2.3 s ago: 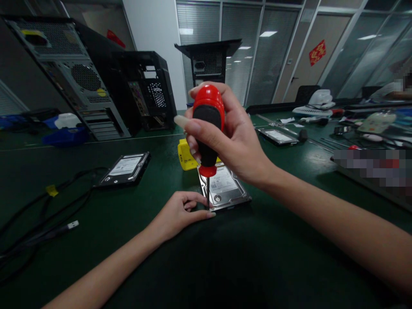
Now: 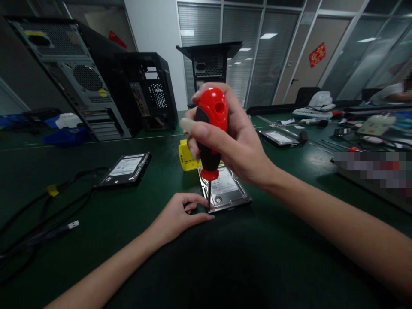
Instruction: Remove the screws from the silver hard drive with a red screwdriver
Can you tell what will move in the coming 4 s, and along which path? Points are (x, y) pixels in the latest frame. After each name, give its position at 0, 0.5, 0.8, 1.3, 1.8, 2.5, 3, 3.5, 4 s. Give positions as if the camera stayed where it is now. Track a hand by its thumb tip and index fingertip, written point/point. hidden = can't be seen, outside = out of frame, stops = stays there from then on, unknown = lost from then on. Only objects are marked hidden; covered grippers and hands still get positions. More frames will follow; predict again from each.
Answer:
right hand: (189, 132)/(194, 100) (211, 90)/(182, 100) (213, 106)/(185, 102) (213, 105)/(187, 100) (208, 104)/(186, 101) (210, 98)/(190, 108) (219, 90)/(188, 111) (216, 96)/(194, 114) (193, 119)/(203, 118)

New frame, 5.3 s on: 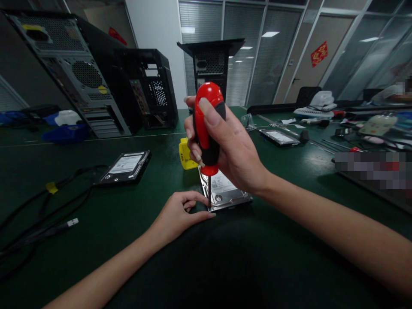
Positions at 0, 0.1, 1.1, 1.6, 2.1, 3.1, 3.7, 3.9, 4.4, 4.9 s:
right hand: (207, 106)/(188, 104) (203, 110)/(189, 106) (197, 113)/(185, 107) (215, 90)/(180, 105) (203, 108)/(192, 99) (208, 100)/(188, 107) (221, 82)/(179, 106) (212, 97)/(191, 113) (226, 87)/(189, 104) (209, 101)/(196, 116)

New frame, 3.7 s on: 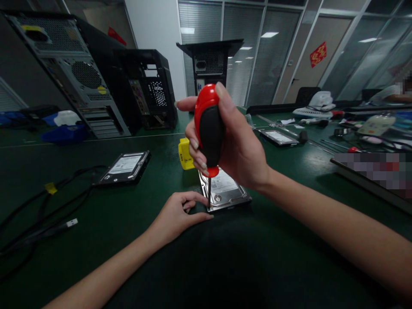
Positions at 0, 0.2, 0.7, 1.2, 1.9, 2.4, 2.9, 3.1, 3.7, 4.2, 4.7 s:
red and black screwdriver: (210, 146) (210, 147) (211, 146) (214, 147) (210, 145) (218, 142) (282, 148) (286, 174) (280, 177) stops
left hand: (213, 216)/(210, 209) (213, 216)/(210, 209) (213, 215)/(210, 209) (214, 214)/(210, 209) (216, 212)/(211, 210) (215, 212)/(211, 210) (213, 215)/(211, 209) (212, 215)/(207, 199) (214, 213)/(201, 179) (218, 215)/(189, 170) (216, 216)/(198, 170)
right hand: (219, 83)/(178, 107) (210, 98)/(189, 113) (224, 89)/(187, 105) (207, 102)/(194, 117) (212, 92)/(183, 105) (200, 100)/(209, 104) (272, 130)/(275, 134) (266, 159)/(262, 154) (251, 167)/(252, 152) (248, 212)/(235, 170) (262, 206)/(254, 200)

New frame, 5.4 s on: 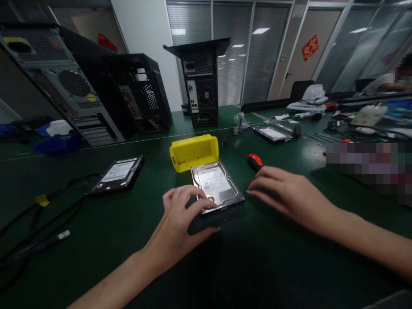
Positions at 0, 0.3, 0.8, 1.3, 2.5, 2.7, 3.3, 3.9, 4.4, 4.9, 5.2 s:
left hand: (211, 222)/(216, 206) (210, 213)/(224, 214) (239, 216)/(243, 218) (240, 192)/(244, 196) (244, 200)/(251, 199) (244, 201)/(251, 198) (252, 210)/(257, 212) (254, 201)/(261, 205) (236, 194)/(245, 183) (245, 196)/(251, 191) (247, 198)/(256, 193)
right hand: (254, 194)/(250, 191) (259, 178)/(265, 171) (259, 177)/(258, 171) (258, 179)/(254, 172) (258, 180)/(254, 172) stops

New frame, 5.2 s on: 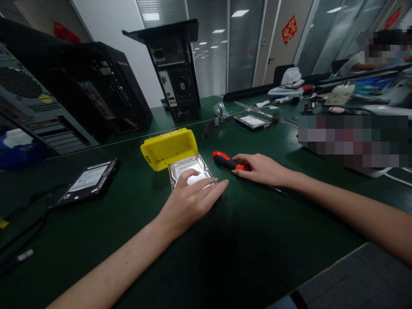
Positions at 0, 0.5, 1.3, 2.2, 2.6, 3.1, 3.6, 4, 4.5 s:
red and black screwdriver: (238, 167) (237, 167) (237, 167) (238, 167) (238, 168) (238, 168) (249, 133) (256, 126) (246, 130)
left hand: (215, 190)/(226, 183) (211, 196)/(225, 192) (212, 198)/(226, 192) (221, 189)/(227, 190) (221, 188)/(219, 167) (224, 187)/(218, 166) (222, 188)/(217, 165) (222, 189)/(217, 169) (221, 190)/(219, 173)
right hand: (234, 172)/(232, 162) (235, 172)/(231, 162) (235, 173)/(231, 161) (235, 173)/(231, 161) (235, 173)/(231, 162) (235, 173)/(230, 162) (244, 136)/(241, 134) (244, 140)/(239, 126) (235, 146)/(230, 129)

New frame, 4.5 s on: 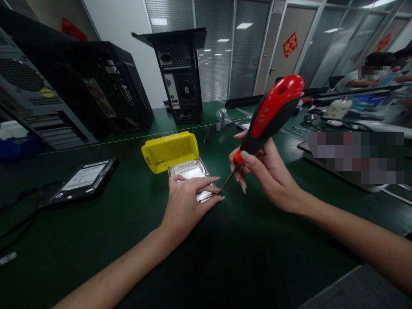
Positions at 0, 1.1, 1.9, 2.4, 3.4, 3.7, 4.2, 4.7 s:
red and black screwdriver: (254, 140) (248, 142) (233, 144) (219, 136) (228, 137) stops
left hand: (222, 197)/(221, 180) (223, 197)/(222, 185) (222, 197)/(222, 188) (219, 198)/(222, 191) (222, 196)/(220, 185) (224, 194)/(220, 185) (223, 193)/(221, 188) (222, 197)/(221, 192)
right hand: (242, 155)/(237, 137) (236, 161)/(230, 137) (223, 164)/(221, 139) (203, 159)/(206, 130) (213, 157)/(208, 148) (212, 158)/(208, 148) (210, 160)/(205, 146) (212, 160)/(209, 147)

